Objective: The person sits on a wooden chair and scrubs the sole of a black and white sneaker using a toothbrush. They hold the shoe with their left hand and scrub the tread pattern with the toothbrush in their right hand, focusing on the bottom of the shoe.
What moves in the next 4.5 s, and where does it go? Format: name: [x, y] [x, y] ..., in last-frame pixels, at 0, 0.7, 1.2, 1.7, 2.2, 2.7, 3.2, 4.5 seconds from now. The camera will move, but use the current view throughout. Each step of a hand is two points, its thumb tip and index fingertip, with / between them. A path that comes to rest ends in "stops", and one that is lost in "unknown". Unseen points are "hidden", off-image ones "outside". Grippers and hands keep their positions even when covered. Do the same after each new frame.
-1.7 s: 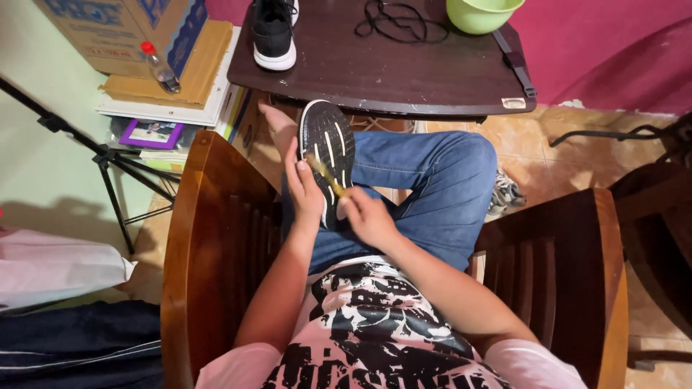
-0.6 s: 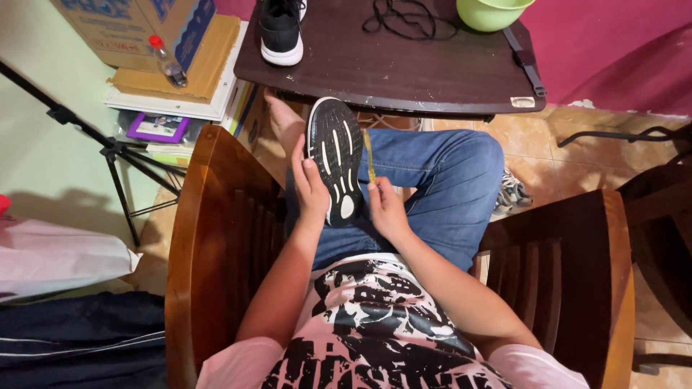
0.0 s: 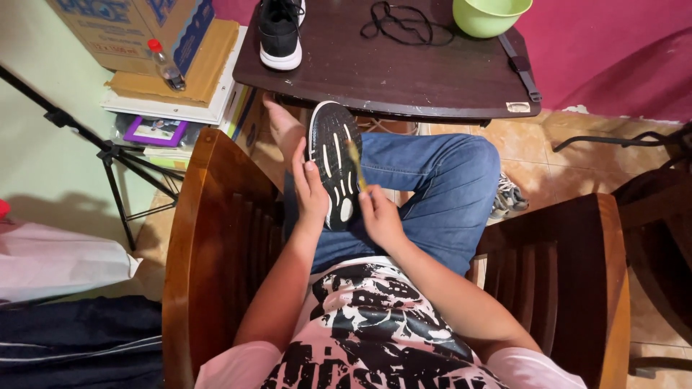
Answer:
black and white sneaker: [335, 163] [326, 160] [321, 160] [318, 160] [321, 160] [324, 160] [326, 156] [337, 157]
yellow toothbrush: [359, 171] [337, 189] [344, 188] [343, 189] [345, 185] [357, 174] [354, 179] [363, 131]
left hand: [305, 163]/[300, 140] [293, 158]/[291, 136] [290, 157]/[285, 138] [289, 157]/[282, 138] [291, 158]/[285, 137] [295, 157]/[288, 136] [305, 149]/[293, 130] [314, 150]/[303, 128]
right hand: [364, 196]/[361, 194] [352, 207]/[350, 206] [356, 207]/[354, 207] [355, 209]/[354, 209] [354, 208]/[353, 208] [363, 199]/[360, 198] [360, 200]/[357, 199] [372, 153]/[372, 156]

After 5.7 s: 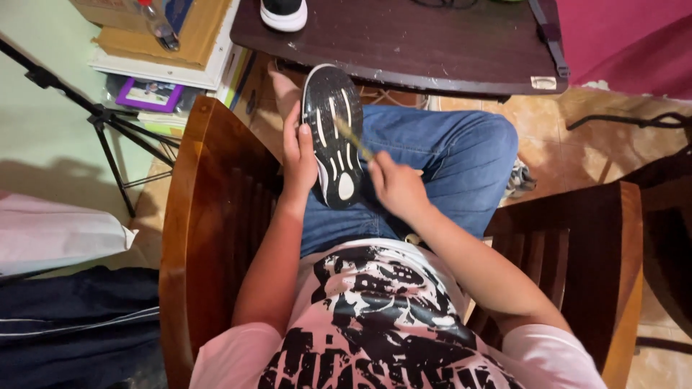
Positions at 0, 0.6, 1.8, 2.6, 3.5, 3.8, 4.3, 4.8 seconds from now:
black and white sneaker: [333, 134] [337, 139] [341, 137] [331, 134] [348, 145] stops
yellow toothbrush: [358, 144] [351, 183] [364, 148] [353, 159] [366, 156] [366, 152] [365, 135] [384, 123]
left hand: [305, 124]/[298, 102] [307, 128]/[302, 103] [316, 130]/[309, 105] [304, 126]/[297, 103] [316, 132]/[318, 108] stops
right hand: [371, 166]/[376, 168] [359, 206]/[367, 208] [369, 171]/[371, 172] [365, 180]/[368, 182] [391, 151]/[401, 146] [393, 151]/[399, 146] [385, 142]/[397, 136] [401, 133]/[413, 133]

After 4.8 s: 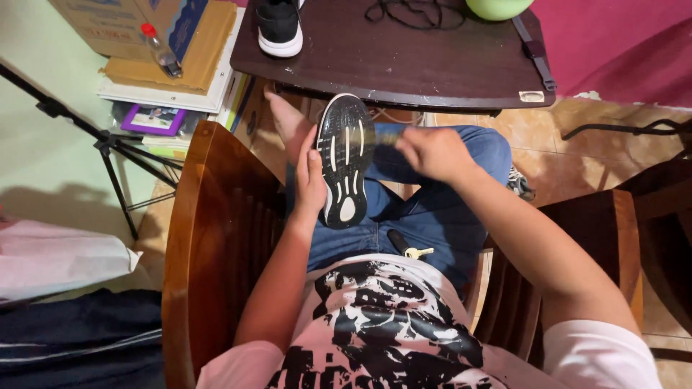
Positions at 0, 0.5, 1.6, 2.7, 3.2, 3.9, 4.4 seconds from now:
black and white sneaker: [345, 160] [341, 156] [340, 156] [331, 152] [332, 151] [332, 154] [359, 154]
yellow toothbrush: [383, 138] [385, 142] [368, 177] [353, 179] [369, 164] [381, 160] [386, 171]
left hand: [312, 151]/[316, 127] [310, 147]/[308, 124] [310, 144]/[308, 123] [309, 137]/[298, 121] [314, 136]/[302, 121] [306, 138]/[298, 126] [334, 130]/[330, 122]
right hand: [399, 148]/[411, 147] [403, 153]/[411, 152] [391, 184]/[397, 177] [365, 197]/[370, 198] [377, 182]/[376, 184] [392, 176]/[390, 177] [397, 190]/[396, 182]

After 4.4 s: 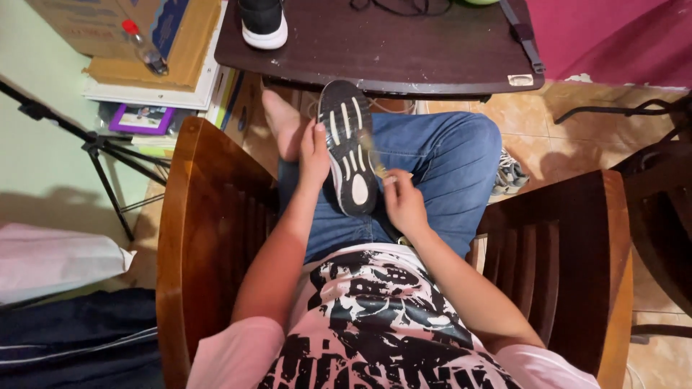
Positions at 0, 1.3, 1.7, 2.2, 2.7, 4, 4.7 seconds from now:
black and white sneaker: [348, 146] [338, 149] [353, 154] [349, 153] [350, 153] [365, 144] [374, 144]
yellow toothbrush: [376, 162] [371, 170] [372, 170] [386, 159] [380, 159] [398, 119] [383, 179]
left hand: [322, 123]/[318, 115] [348, 180]/[318, 156] [358, 190]/[330, 156] [353, 187]/[326, 156] [354, 187]/[328, 156] [339, 147]/[345, 123] [340, 142]/[355, 146]
right hand: [388, 181]/[386, 174] [380, 188]/[377, 177] [381, 187]/[380, 182] [395, 181]/[393, 170] [393, 183]/[389, 177] [428, 133]/[425, 122] [420, 186]/[414, 178]

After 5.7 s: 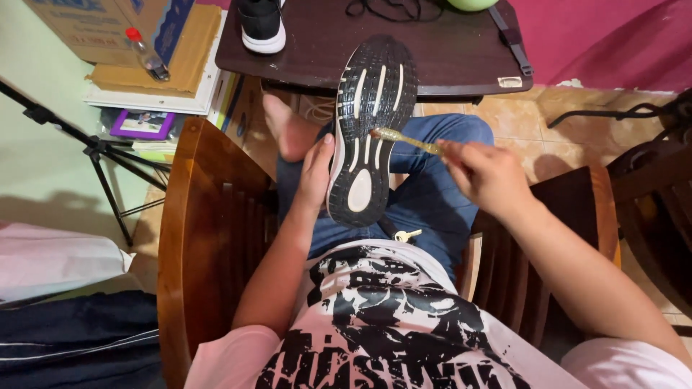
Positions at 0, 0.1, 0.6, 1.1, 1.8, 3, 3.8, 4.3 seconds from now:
black and white sneaker: [371, 130] [368, 129] [366, 129] [363, 125] [367, 126] [372, 128] [377, 131] [387, 138]
yellow toothbrush: [411, 142] [394, 177] [420, 134] [415, 142] [413, 137] [400, 140] [379, 182] [418, 125]
left hand: [337, 133]/[357, 140] [335, 131]/[355, 138] [329, 130]/[349, 137] [316, 144]/[329, 141] [332, 133]/[346, 132] [338, 134]/[347, 131] [345, 135]/[353, 129] [356, 140]/[362, 133]
right hand: [444, 160]/[439, 151] [428, 185]/[423, 179] [450, 156]/[445, 140] [451, 158]/[442, 146] [440, 162]/[433, 147] [432, 165]/[424, 149] [411, 191]/[404, 181] [442, 151]/[438, 135]

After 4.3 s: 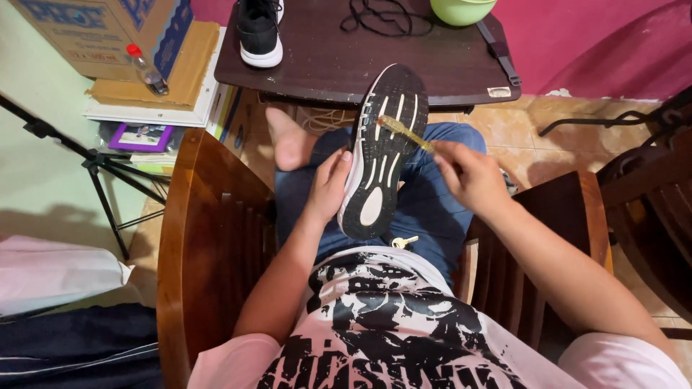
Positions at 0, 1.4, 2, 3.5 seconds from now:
black and white sneaker: [383, 149] [384, 152] [393, 159] [388, 159]
yellow toothbrush: [412, 136] [402, 158] [401, 154] [423, 138]
right hand: [436, 161]/[431, 145] [427, 172]/[421, 159] [431, 171]/[424, 159] [446, 158]/[442, 145]

